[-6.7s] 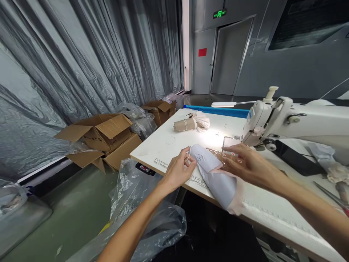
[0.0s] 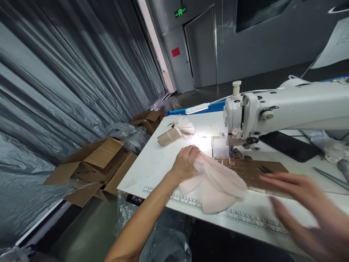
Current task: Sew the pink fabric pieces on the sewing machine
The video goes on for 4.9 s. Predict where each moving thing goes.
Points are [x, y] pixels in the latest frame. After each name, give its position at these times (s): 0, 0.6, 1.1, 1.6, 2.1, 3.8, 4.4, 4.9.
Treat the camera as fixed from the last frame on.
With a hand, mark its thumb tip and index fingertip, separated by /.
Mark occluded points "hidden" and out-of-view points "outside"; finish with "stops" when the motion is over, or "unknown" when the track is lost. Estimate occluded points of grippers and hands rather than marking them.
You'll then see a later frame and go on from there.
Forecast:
white paper pattern piece: hidden [203, 151] [203, 151] [203, 151] [215, 153] [238, 206] [222, 198] [218, 206]
stack of pink fabric pieces: [214, 182] [211, 185] [212, 186] [213, 186] [201, 183] [165, 159] stops
pencil: hidden hidden hidden hidden [243, 146] outside hidden hidden
left hand: [207, 170]/[200, 155] [205, 171]/[203, 162] [207, 173]/[205, 167] [208, 171]/[207, 168] [192, 169]/[187, 168] [207, 187]/[200, 187] [259, 230]/[240, 194] [272, 245]/[237, 194]

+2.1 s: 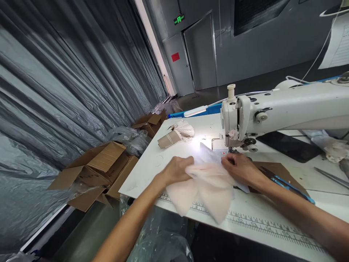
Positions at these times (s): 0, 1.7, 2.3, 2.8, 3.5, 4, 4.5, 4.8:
white paper pattern piece: [213, 155] [233, 207] [219, 199] [215, 207] [217, 210] [218, 205] [213, 202] [209, 204]
stack of pink fabric pieces: [201, 186] [166, 160] stops
pencil: [243, 148] outside hidden hidden [264, 180] [253, 174] [258, 190] [259, 198]
left hand: [192, 171]/[187, 171] [206, 189]/[200, 189] [260, 234]/[240, 196] [274, 249]/[237, 196] [238, 236]/[234, 205] [236, 232]/[235, 206] [227, 240]/[217, 205] [233, 247]/[218, 205]
right hand: [222, 161]/[229, 169] [236, 211]/[227, 177] [321, 155]/[339, 165] [338, 159]/outside [256, 166]/[250, 177] [227, 167]/[219, 168] [225, 187]/[222, 197] [226, 193]/[225, 203]

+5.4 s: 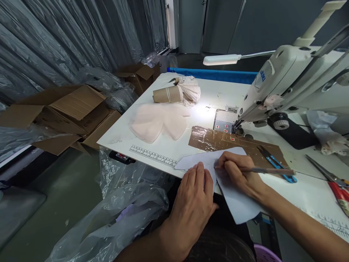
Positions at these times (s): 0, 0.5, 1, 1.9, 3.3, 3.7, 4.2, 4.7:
white paper pattern piece: [221, 180] [225, 172] [223, 171] [223, 171] [217, 132] [220, 129] [215, 131] [212, 112]
pencil: [257, 170] [283, 166] [272, 172] [276, 164] [319, 167] stops
left hand: [214, 205]/[208, 173] [219, 210]/[225, 175] [219, 208]/[223, 175] [220, 209]/[224, 175] [211, 121]/[221, 125] [230, 128]/[231, 127] [226, 126]/[228, 127] [221, 127]/[223, 126]
right hand: [225, 160]/[224, 170] [248, 152]/[240, 151] [237, 163]/[233, 172] [241, 159]/[240, 169] [227, 157]/[216, 148] [231, 155]/[219, 146] [235, 157]/[222, 147] [231, 148]/[220, 139]

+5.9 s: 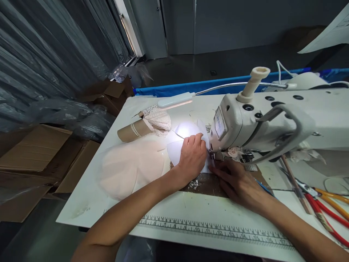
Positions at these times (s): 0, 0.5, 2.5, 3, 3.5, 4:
white paper pattern piece: [187, 143] [189, 136] [198, 134] stops
stack of pink fabric pieces: [132, 166] [132, 166] [137, 169] [138, 178] [135, 179] [133, 175]
left hand: [199, 152]/[202, 152] [204, 157]/[204, 156] [119, 158]/[112, 151] [122, 183]/[111, 161] [114, 164]/[119, 159] [141, 188]/[146, 172]
right hand: [221, 180]/[209, 169] [223, 179]/[212, 167] [179, 202]/[170, 184] [168, 162]/[167, 147] [157, 170]/[152, 158] [158, 179]/[156, 183]

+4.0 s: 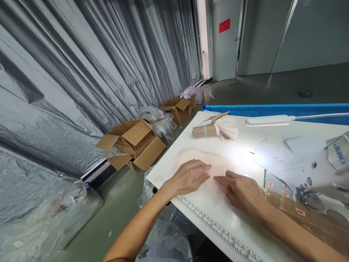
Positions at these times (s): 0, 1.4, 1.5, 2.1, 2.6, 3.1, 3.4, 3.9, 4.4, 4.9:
single sheer pink fabric piece: [212, 182] [299, 223] [295, 221] [303, 215] [298, 218] [321, 234] [333, 239] [282, 212] [266, 200] [272, 205]
left hand: [210, 180]/[213, 171] [296, 205]/[279, 202] [292, 197]/[277, 195] [280, 176]/[264, 176] [282, 179]/[265, 178] [282, 203]/[284, 197] outside/[328, 249] [294, 223]/[282, 197] [263, 188]/[261, 175] [281, 244]/[280, 241]
right hand: [223, 182]/[217, 185] [314, 226]/[302, 215] [313, 221]/[304, 213] [325, 205]/[314, 213] [313, 209]/[308, 211] outside outside [296, 208]/[286, 214] [300, 224]/[278, 203] [309, 225]/[285, 204]

